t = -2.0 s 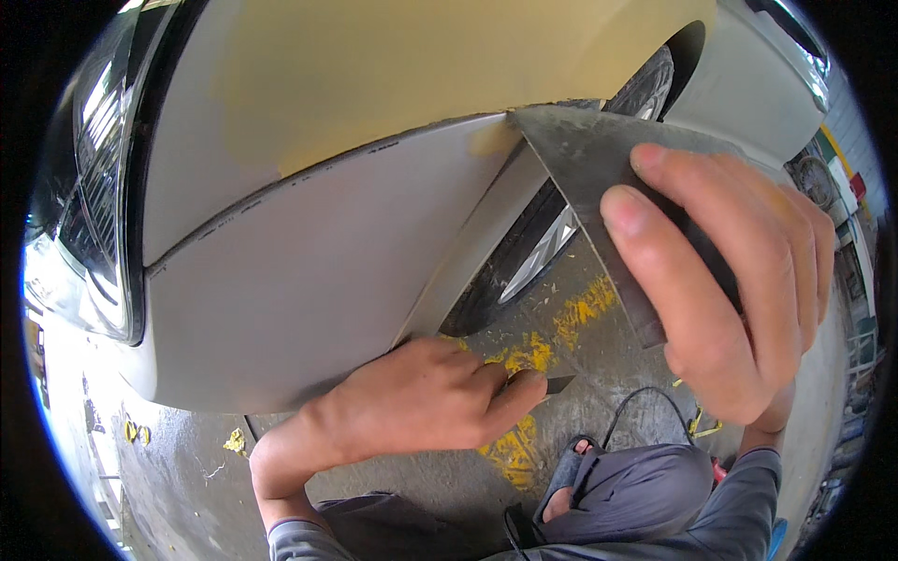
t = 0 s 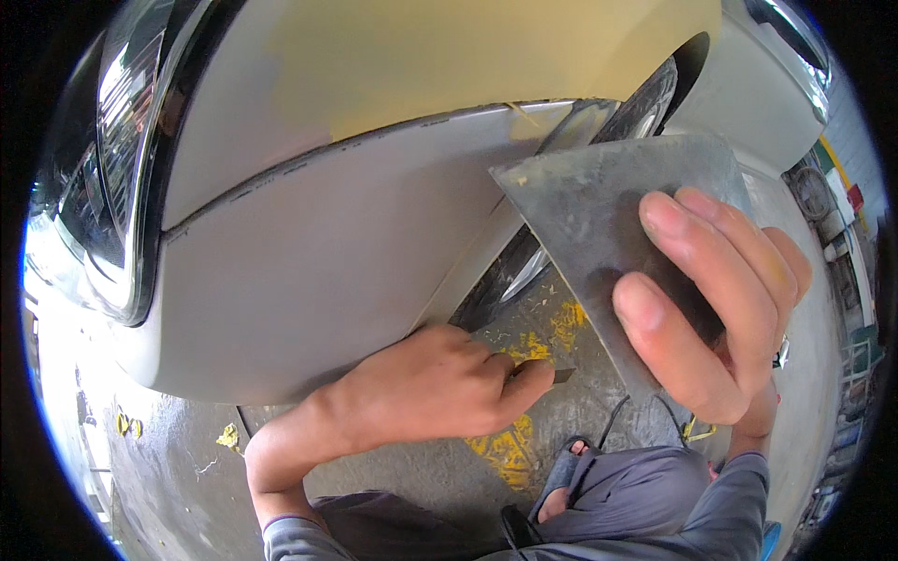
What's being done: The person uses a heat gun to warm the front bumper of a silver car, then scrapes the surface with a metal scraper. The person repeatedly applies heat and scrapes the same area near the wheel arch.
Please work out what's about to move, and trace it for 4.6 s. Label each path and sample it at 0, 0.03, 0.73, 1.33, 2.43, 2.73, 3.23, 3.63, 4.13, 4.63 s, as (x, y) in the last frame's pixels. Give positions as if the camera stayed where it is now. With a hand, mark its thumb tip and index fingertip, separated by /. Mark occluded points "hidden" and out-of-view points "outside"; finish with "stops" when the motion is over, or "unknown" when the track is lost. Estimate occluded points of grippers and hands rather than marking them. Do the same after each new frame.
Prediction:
wide grey metal scraper: (631, 236) (634, 236) (626, 253) (617, 360) (569, 406) (574, 414) (570, 425) (602, 402) (573, 320) (660, 217)
dark metal scraper: (558, 376) (558, 376) (558, 378) (578, 421) (531, 443) (537, 449) (536, 462) (563, 464) (574, 419) (547, 408)
left hand: (493, 385)/(517, 365) (492, 385)/(516, 365) (499, 387)/(516, 366) (557, 440)/(542, 421) (519, 449)/(493, 431) (522, 456)/(497, 438) (522, 465)/(499, 448) (540, 468)/(535, 452) (546, 431)/(539, 411) (516, 413)/(509, 392)
right hand: (628, 290)/(629, 265) (630, 290)/(630, 265) (628, 302)/(628, 274) (643, 321)/(681, 241) (575, 221)/(572, 204) (564, 234)/(537, 183) (620, 218)/(604, 178) (633, 246)/(624, 191) (650, 332)/(597, 289) (667, 270)/(692, 219)

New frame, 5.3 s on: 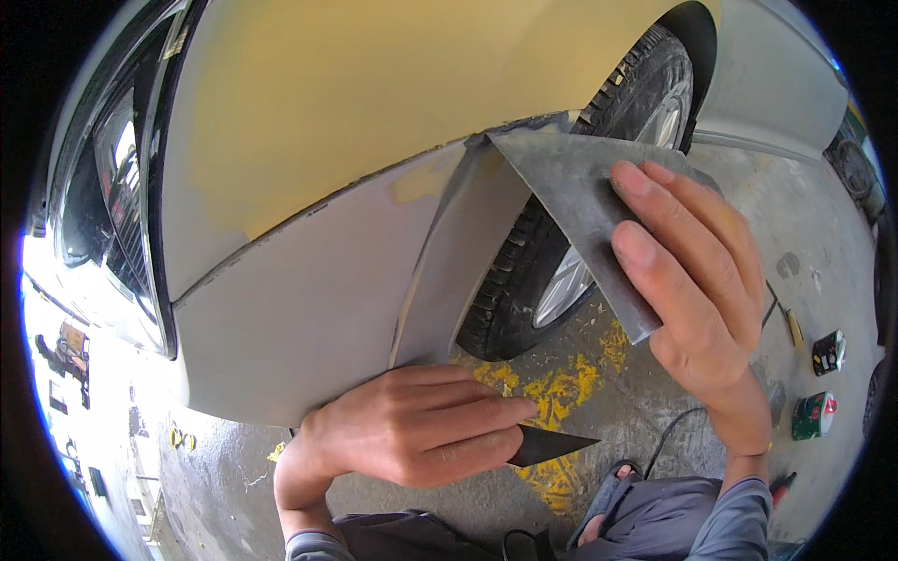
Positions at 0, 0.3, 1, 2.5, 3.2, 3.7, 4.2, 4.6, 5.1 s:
wide grey metal scraper: (606, 208) (602, 204) (602, 207) (598, 209) (601, 229) (597, 222) (595, 215) (600, 214) (602, 210)
right hand: (625, 263)/(631, 222) (624, 263)/(629, 220) (628, 265)/(633, 220) (622, 249)/(627, 211) (624, 275)/(641, 232) (624, 334)/(628, 231) (614, 253)/(608, 193) (638, 274)/(623, 217) (642, 272)/(623, 209)

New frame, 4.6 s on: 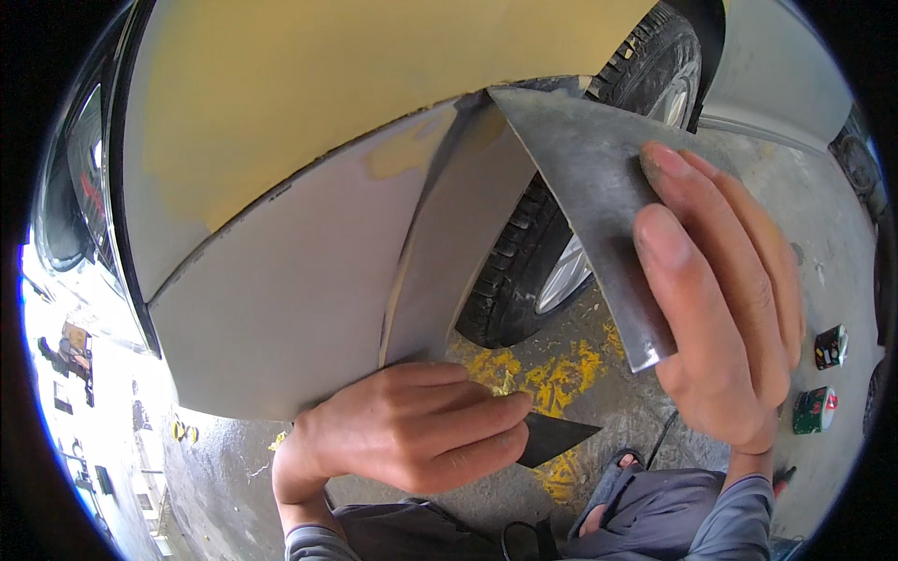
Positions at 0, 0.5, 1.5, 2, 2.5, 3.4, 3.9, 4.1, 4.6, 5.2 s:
wide grey metal scraper: (610, 194) (612, 190) (688, 255) (613, 236) (597, 261) (616, 338) (632, 217) (610, 209) (598, 182) (606, 174)
dark metal scraper: (547, 436) (545, 432) (548, 433) (378, 477) (399, 424) (502, 377) (236, 441) (231, 447) (235, 451) (232, 459)
left hand: (478, 435)/(505, 420) (482, 433)/(503, 417) (519, 434)/(497, 405) (317, 475)/(311, 447) (361, 451)/(355, 417) (420, 406)/(406, 345) (153, 481)/(170, 405) (160, 487)/(182, 425) (165, 482)/(203, 428) (167, 491)/(188, 421)
right hand: (650, 261)/(639, 196) (655, 260)/(639, 188) (725, 243)/(694, 195) (633, 244)/(636, 190) (620, 277)/(623, 234) (648, 319)/(615, 285) (635, 302)/(651, 268) (633, 285)/(633, 242) (624, 267)/(606, 203) (638, 249)/(624, 187)

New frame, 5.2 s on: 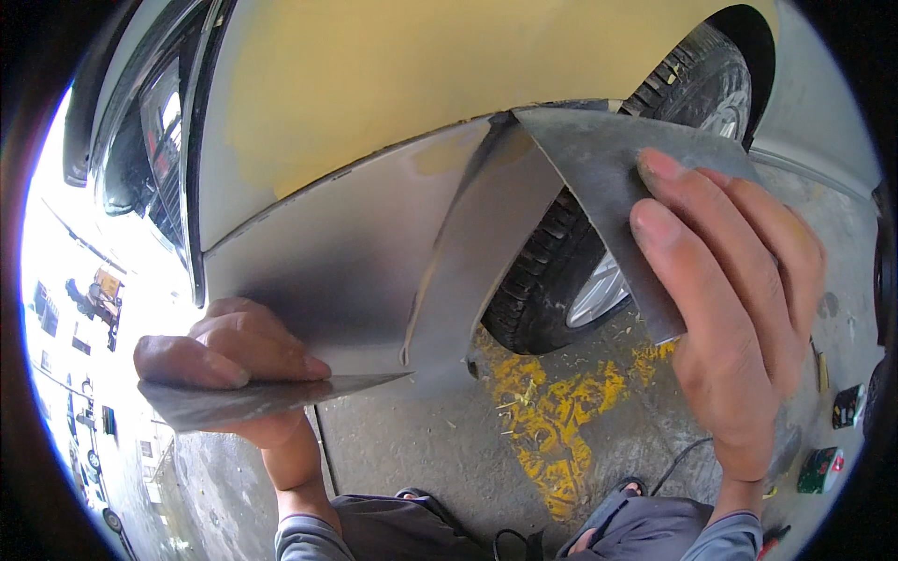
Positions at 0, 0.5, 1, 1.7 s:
wide grey metal scraper: (634, 194) (646, 188) (659, 178) (709, 208)
dark metal scraper: (255, 398) (264, 395) (261, 397) (254, 366)
left hand: (186, 415)/(222, 359) (189, 418)/(220, 357) (180, 414)/(215, 357) (180, 385)/(194, 319)
right hand: (660, 269)/(646, 207) (663, 249)/(665, 204) (680, 238)/(674, 189) (735, 250)/(736, 215)

